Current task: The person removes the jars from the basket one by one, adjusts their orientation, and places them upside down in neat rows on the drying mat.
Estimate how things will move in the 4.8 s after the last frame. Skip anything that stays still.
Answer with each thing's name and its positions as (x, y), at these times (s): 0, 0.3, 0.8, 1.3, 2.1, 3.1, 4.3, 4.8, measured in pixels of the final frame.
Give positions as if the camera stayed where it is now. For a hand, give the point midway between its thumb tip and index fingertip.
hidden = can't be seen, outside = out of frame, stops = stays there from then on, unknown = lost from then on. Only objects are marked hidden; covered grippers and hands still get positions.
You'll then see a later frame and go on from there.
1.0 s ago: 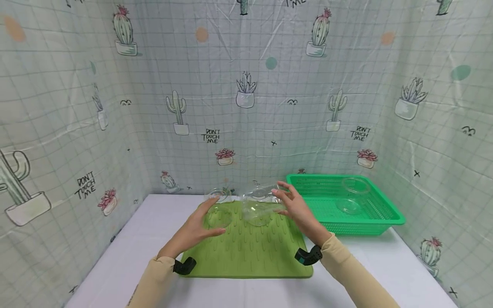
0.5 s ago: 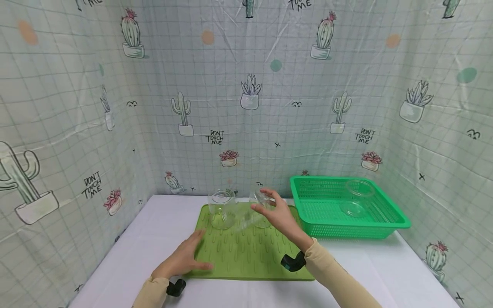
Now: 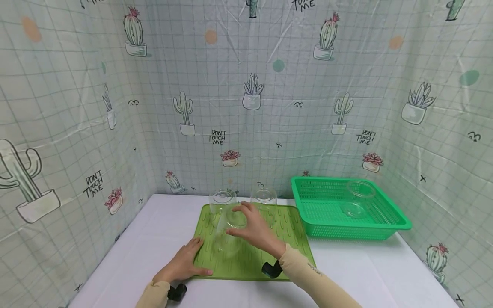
clear plastic jar: (230, 230) (223, 236) stops
clear plastic jar: (357, 199) (357, 199) (357, 199) (357, 199) (357, 199) (355, 197) (345, 197) (325, 185)
right hand: (231, 219) (222, 227) (220, 228) (251, 217) (356, 184) (366, 190) (353, 183) (330, 179)

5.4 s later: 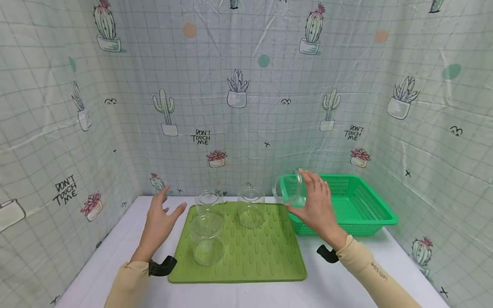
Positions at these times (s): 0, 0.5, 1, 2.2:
clear plastic jar: (290, 189) (262, 203) (257, 214) (260, 206)
left hand: (182, 193) (250, 198) (261, 205) (251, 204)
right hand: (294, 188) (272, 201) (263, 210) (285, 190)

